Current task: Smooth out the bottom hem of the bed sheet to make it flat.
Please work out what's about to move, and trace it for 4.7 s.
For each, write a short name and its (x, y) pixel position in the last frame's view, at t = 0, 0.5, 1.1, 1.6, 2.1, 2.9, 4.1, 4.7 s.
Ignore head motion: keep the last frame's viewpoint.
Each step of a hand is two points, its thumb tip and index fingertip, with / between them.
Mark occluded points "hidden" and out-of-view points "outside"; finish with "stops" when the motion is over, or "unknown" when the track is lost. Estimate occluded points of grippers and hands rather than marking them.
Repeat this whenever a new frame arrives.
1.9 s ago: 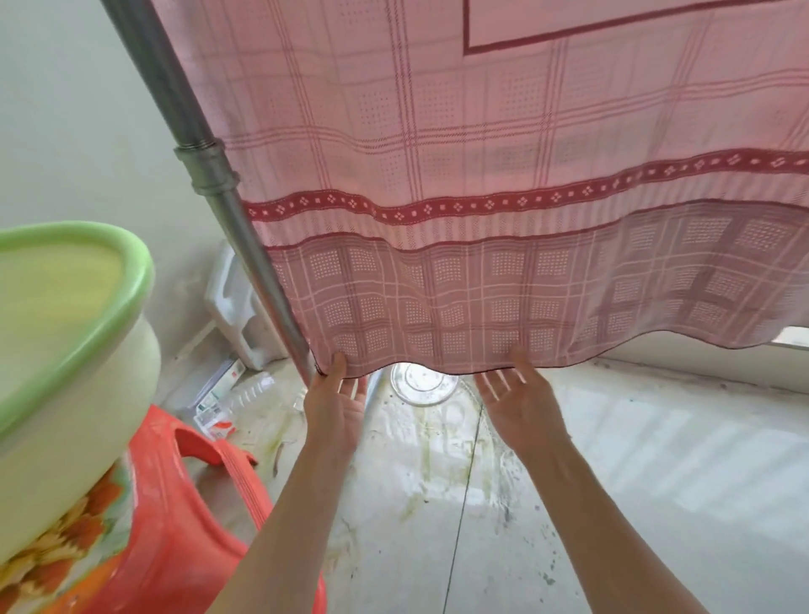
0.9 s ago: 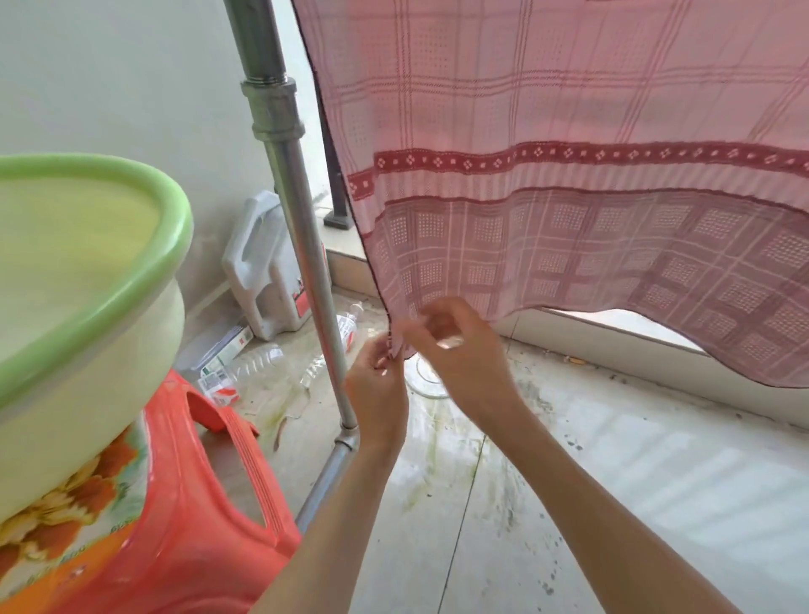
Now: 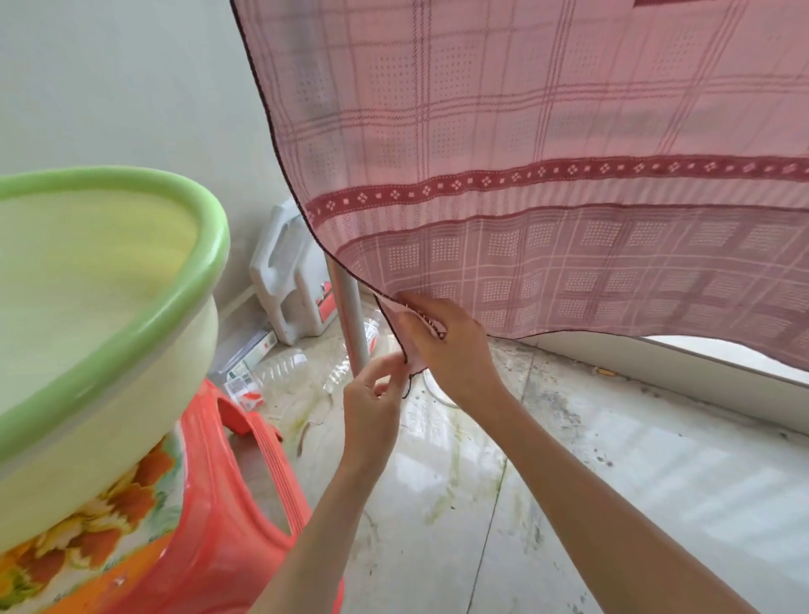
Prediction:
pink patterned bed sheet: (531, 165) (551, 157) (546, 153) (523, 158) (526, 177) (478, 209) (477, 227) (492, 223)
left hand: (406, 360)/(416, 352) (329, 268)/(325, 252) (385, 273)/(386, 272) (325, 285)/(324, 286) (310, 304)/(308, 306) (306, 353)/(308, 352) (321, 340)/(326, 359) (313, 351)/(313, 374)
right hand: (404, 309)/(393, 295) (430, 268)/(412, 273) (434, 261)/(415, 266) (412, 298)/(405, 308) (436, 327)/(451, 318) (376, 354)/(350, 334) (366, 381)/(335, 352) (459, 368)/(449, 364)

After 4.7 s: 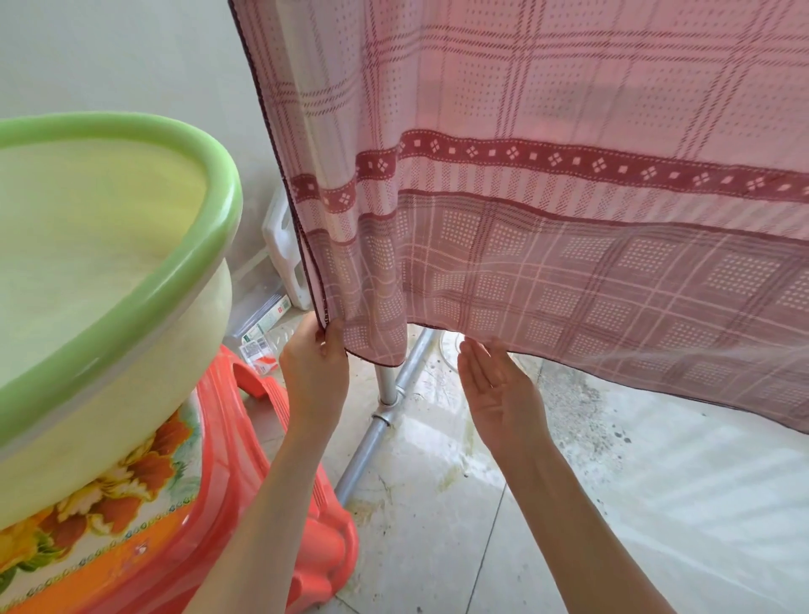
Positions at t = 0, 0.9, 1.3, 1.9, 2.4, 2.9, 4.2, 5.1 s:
pink patterned bed sheet: (531, 184) (542, 167) (552, 167) (567, 160) (583, 157) (606, 151) (633, 136) (589, 126)
left hand: (331, 319)/(331, 344) (318, 300)/(327, 298) (327, 285)/(336, 281) (330, 291)/(333, 290) (332, 293)/(336, 295) (331, 293)/(338, 295) (338, 302)/(332, 314) (326, 302)/(330, 300)
right hand: (484, 342)/(474, 337) (548, 316)/(538, 306) (599, 323)/(596, 307) (668, 347)/(653, 334) (806, 345)/(782, 343) (798, 372)/(804, 376) (759, 407)/(751, 403) (658, 364)/(657, 352)

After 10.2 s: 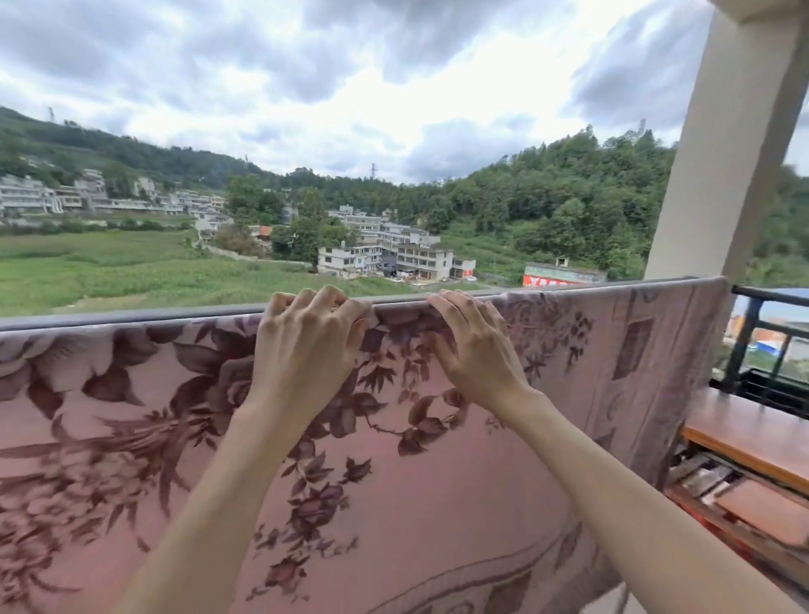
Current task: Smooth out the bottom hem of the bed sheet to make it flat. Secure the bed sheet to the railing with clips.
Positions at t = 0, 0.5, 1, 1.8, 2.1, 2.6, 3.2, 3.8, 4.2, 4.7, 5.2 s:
pink patterned bed sheet: (392, 449) (575, 384) (638, 378) (637, 366) (645, 375) (602, 404) (567, 401) (543, 484) stops
white plastic clip: hidden hidden hidden hidden hidden hidden hidden hidden (789, 388) (789, 388) (736, 388)
white plastic clip: hidden hidden hidden hidden hidden hidden hidden hidden (791, 384) (791, 384) (743, 381)
left hand: (362, 325)/(360, 312) (575, 282)/(566, 254) (693, 302)/(685, 283) (721, 285)/(710, 273) (722, 289)/(712, 272) (708, 329)/(707, 332) (698, 333)/(700, 332) (668, 380)/(654, 371) (713, 411)/(695, 410) (750, 455)/(745, 444) (709, 451)/(705, 451)
right hand: (430, 330)/(428, 300) (604, 316)/(590, 294) (729, 315)/(722, 297) (718, 285)/(706, 283) (716, 281)/(707, 283) (691, 335)/(694, 337) (680, 330)/(683, 332) (665, 376)/(646, 370) (728, 411)/(715, 401) (772, 449)/(766, 448) (731, 449)/(725, 449)

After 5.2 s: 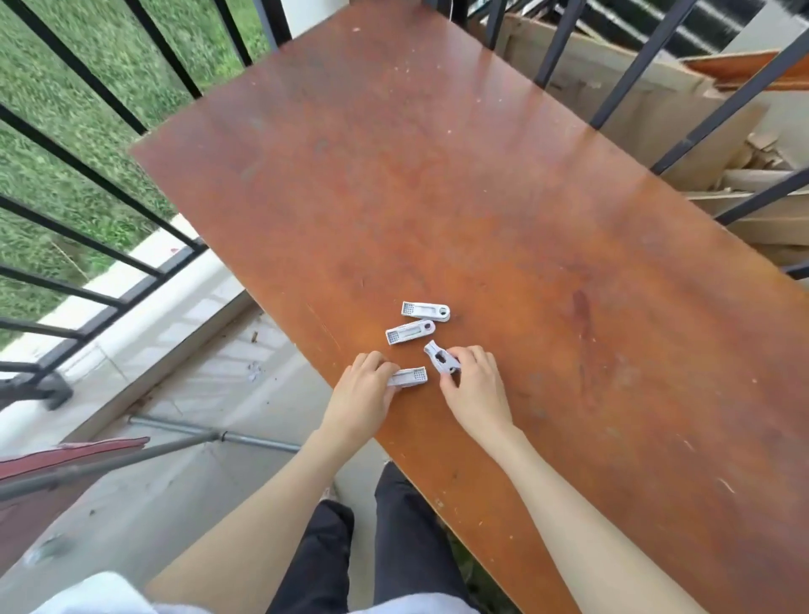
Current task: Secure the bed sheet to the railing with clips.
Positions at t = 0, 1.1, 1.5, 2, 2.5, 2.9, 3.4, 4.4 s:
left hand: (394, 383)/(394, 371) outside unknown
right hand: (448, 369)/(446, 351) outside unknown

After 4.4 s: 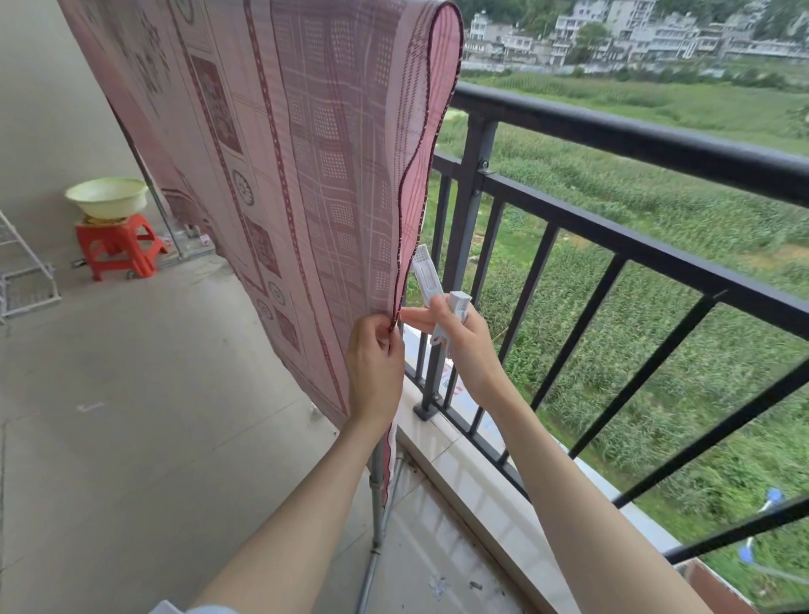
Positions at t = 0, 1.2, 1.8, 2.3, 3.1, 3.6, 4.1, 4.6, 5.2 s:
pink patterned bed sheet: (278, 177) (301, 205) (319, 281) (333, 374) (321, 366) (312, 362) (321, 375) stops
white plastic clip: (427, 277) (413, 336) (413, 336) (413, 336) (413, 336) hidden hidden hidden hidden
white plastic clip: (454, 314) (458, 376) (421, 475) (401, 466) (406, 478) (391, 501) (407, 517) (396, 488) (398, 490)
left hand: (393, 328)/(392, 325) (391, 372)/(382, 358) (387, 472)/(380, 444) (367, 454)/(363, 461) (355, 487)/(356, 495) (379, 484)/(377, 496) (379, 473)/(378, 490) (381, 473)/(379, 485) (385, 471)/(384, 479)
right hand: (429, 296)/(409, 312) (423, 378)/(435, 362) (413, 476)/(414, 460) (390, 472)/(393, 472) (400, 480)/(402, 485) (389, 510)/(378, 503) (392, 512)/(396, 517) (388, 486)/(383, 477) (387, 484)/(386, 483)

